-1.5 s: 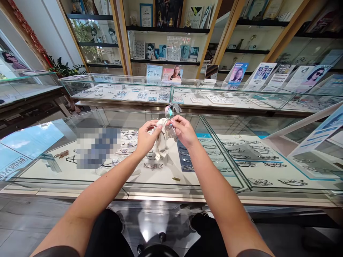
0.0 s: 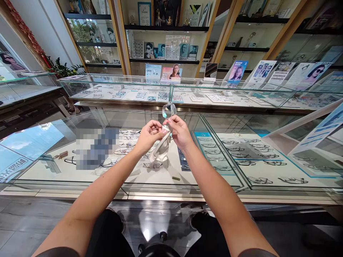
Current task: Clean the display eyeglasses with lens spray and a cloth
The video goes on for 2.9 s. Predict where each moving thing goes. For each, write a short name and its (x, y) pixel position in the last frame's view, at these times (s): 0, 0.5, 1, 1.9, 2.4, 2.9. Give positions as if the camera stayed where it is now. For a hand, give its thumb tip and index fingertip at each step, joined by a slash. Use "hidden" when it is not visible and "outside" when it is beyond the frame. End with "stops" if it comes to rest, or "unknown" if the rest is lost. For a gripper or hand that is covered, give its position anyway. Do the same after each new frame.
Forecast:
cream cleaning cloth: (163, 143) (165, 146) (160, 145) (162, 146) (162, 149) (162, 152)
left hand: (169, 132)/(161, 128) (169, 130)/(169, 136) (171, 136)/(168, 135) (173, 134)/(172, 136) (169, 131)/(166, 134) (163, 124)/(165, 132)

